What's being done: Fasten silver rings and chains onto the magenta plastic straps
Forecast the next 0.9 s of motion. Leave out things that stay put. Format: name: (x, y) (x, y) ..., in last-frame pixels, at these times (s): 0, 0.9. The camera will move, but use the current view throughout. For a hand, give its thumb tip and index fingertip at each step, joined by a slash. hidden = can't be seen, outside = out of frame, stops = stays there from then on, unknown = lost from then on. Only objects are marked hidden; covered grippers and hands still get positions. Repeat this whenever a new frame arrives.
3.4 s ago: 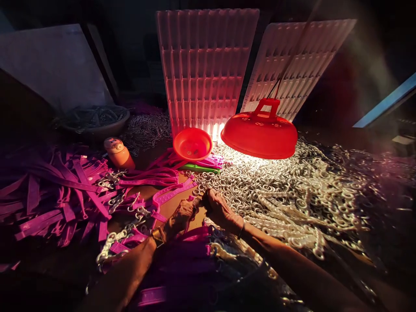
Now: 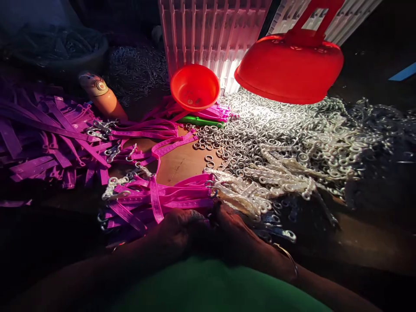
left hand: (212, 227)/(213, 240) (209, 220)/(204, 227)

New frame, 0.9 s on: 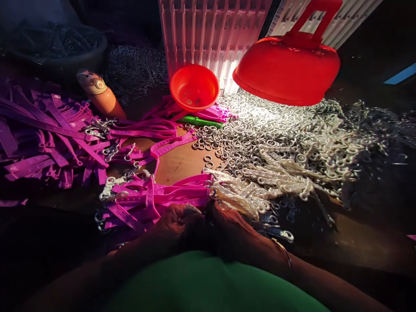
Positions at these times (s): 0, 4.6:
magenta plastic strap: (151, 184) (156, 150)
left hand: (207, 220)/(202, 227) (211, 154)/(210, 156)
right hand: (213, 232)/(201, 219) (238, 125)/(228, 137)

